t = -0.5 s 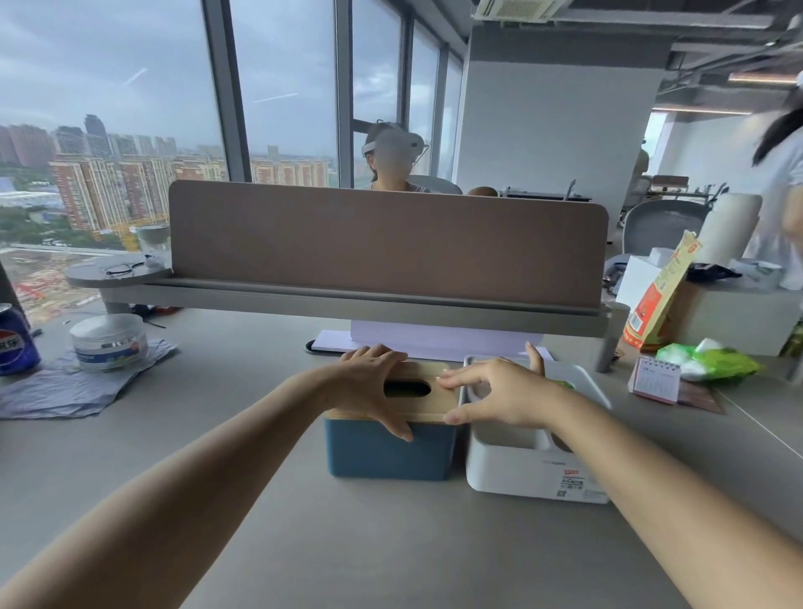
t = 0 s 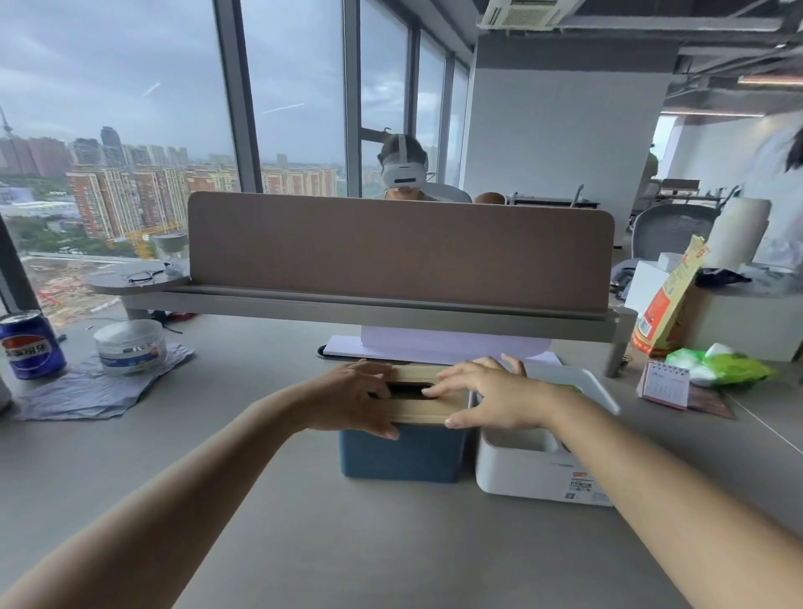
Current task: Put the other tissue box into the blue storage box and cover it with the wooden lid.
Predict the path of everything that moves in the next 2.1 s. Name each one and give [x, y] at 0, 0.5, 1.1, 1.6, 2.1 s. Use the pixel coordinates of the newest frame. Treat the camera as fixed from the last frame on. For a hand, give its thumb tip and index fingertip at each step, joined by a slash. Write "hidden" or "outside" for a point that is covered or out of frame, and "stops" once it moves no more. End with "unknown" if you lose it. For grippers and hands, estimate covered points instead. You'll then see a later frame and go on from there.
left hand: [398, 430]/[391, 403] [402, 427]/[386, 414] [401, 429]/[393, 403] [377, 430]/[377, 361] [385, 428]/[378, 353]
right hand: [442, 417]/[423, 387] [440, 420]/[426, 400] [440, 428]/[426, 407] [427, 433]/[429, 365] [427, 419]/[428, 362]

